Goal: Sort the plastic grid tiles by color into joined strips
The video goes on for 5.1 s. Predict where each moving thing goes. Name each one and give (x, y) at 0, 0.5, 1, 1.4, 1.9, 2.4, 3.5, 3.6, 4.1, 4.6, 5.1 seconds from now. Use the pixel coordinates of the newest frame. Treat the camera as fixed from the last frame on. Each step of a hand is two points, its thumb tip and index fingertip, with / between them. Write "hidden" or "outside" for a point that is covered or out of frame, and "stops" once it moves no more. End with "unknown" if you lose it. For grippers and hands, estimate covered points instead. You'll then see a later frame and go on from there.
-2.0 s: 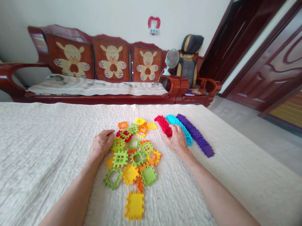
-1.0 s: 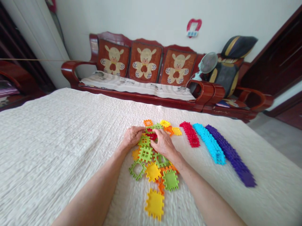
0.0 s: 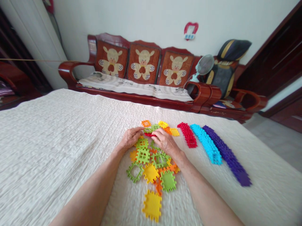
red window tile: (149, 134) (185, 155) (188, 162) (193, 157) (196, 145) hidden hidden hidden hidden hidden hidden
solid red square tile: (151, 135) (179, 149) (182, 156) (182, 156) (182, 156) (182, 155) (192, 148) (195, 146) (193, 147) (195, 151) (195, 151)
right hand: (153, 137)/(151, 136) (185, 146)/(182, 150) (187, 161)/(189, 156) (189, 163)/(191, 155) (191, 147)/(195, 143) (182, 151)/(188, 151) (188, 150)/(193, 146) (190, 147)/(197, 144) (186, 148)/(189, 144) (168, 155)/(166, 148) (166, 156)/(163, 147)

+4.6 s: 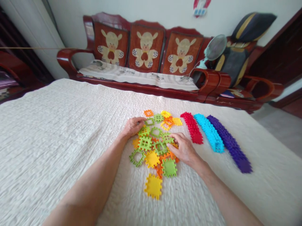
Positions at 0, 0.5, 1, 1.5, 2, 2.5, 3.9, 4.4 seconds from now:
pile of green, yellow and orange tiles: (155, 146) (155, 146) (153, 145) (151, 148) (147, 151) (146, 152) (146, 151) (139, 144)
left hand: (143, 123)/(146, 121) (141, 121)/(144, 119) (141, 126)/(144, 124) (132, 130)/(136, 126) (125, 126)/(128, 123) (123, 125)/(127, 123) (124, 147)/(125, 139) (126, 150)/(126, 142)
right hand: (170, 143)/(168, 137) (168, 143)/(165, 136) (170, 139)/(169, 132) (161, 141)/(161, 132) (166, 118)/(167, 114) (154, 124)/(153, 119) (168, 156)/(168, 144) (146, 159)/(152, 145)

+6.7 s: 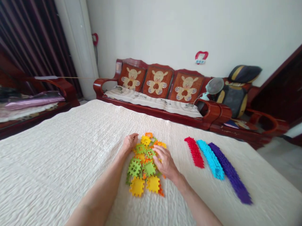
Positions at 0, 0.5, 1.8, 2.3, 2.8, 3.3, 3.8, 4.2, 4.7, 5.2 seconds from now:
orange square window tile: (149, 134) (148, 135) (174, 141) (158, 143) (155, 139) stops
orange triangular tile: hidden hidden hidden (148, 161) (148, 161) (146, 164) (155, 153) (176, 147) (172, 141) (168, 140)
left hand: (136, 137)/(139, 135) (136, 137)/(139, 136) (136, 137)/(138, 135) (138, 136)/(140, 135) (144, 140)/(145, 136) stops
right hand: (155, 156)/(151, 150) (152, 138)/(147, 135) (173, 144)/(171, 139) (157, 150)/(156, 138) (150, 150)/(150, 142) (147, 167)/(148, 167) (155, 148)/(155, 148) (175, 142)/(172, 141) (171, 144)/(172, 140) (163, 174)/(164, 165)

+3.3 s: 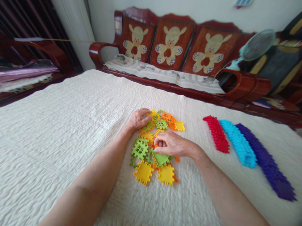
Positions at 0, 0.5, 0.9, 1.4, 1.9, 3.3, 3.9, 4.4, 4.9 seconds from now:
orange triangular tile: (155, 146) (167, 133) (193, 127) (189, 120) (189, 118) stops
orange triangular tile: (177, 159) (177, 159) (177, 159) (177, 159) (177, 149) (188, 119) (190, 116) stops
right hand: (156, 150)/(158, 149) (169, 127)/(168, 127) (192, 121)/(188, 119) (187, 123)/(187, 118) (176, 158)/(178, 148) (188, 122)/(185, 117) (191, 119)/(189, 114) (181, 132)/(176, 122) (166, 176)/(153, 166)

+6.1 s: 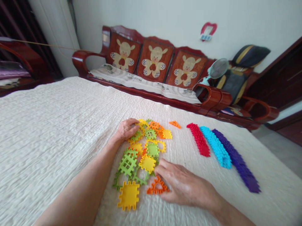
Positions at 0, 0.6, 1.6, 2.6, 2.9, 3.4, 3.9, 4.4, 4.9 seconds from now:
orange triangular tile: (175, 125) hidden (159, 123) stops
orange triangular tile: (175, 124) hidden (159, 122) stops
orange triangular tile: (158, 186) (173, 124) (159, 122) stops
green lattice tile: (151, 134) (151, 134) (151, 134) (174, 122) (175, 124) stops
green lattice tile: hidden hidden hidden hidden hidden hidden (157, 133) (158, 131) (159, 125)
left hand: (138, 126)/(140, 124) (138, 126)/(139, 124) (132, 121)/(137, 120) (133, 123)/(138, 122) (134, 123)/(138, 122) (139, 128)/(142, 125) (135, 123)/(138, 122) stops
right hand: (162, 192)/(158, 182) (174, 131)/(173, 124) (163, 124)/(160, 117) (178, 119)/(174, 117) (175, 128)/(175, 120) (168, 126)/(165, 123) (163, 130)/(158, 128) (160, 134)/(155, 128) (165, 127)/(165, 131)

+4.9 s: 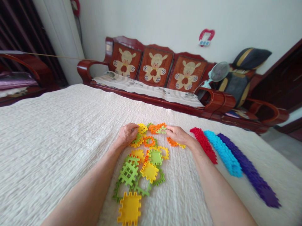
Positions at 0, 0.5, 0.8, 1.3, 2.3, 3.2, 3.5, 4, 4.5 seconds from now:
green lattice tile: (179, 131) (179, 131) (179, 131) (179, 131) (177, 125) (180, 131) (179, 130) (180, 129) (183, 131)
green lattice tile: (162, 130) (181, 122) (178, 129) (178, 128) (177, 125) (181, 124) (180, 129) (180, 128) (183, 130)
right hand: (168, 132)/(168, 136) (187, 124)/(185, 121) (184, 128)/(182, 126) (177, 135)/(181, 126) (173, 126)/(179, 122) (177, 123)/(180, 120) (177, 132)/(179, 126) (179, 131)/(180, 124) (179, 137)/(178, 129)

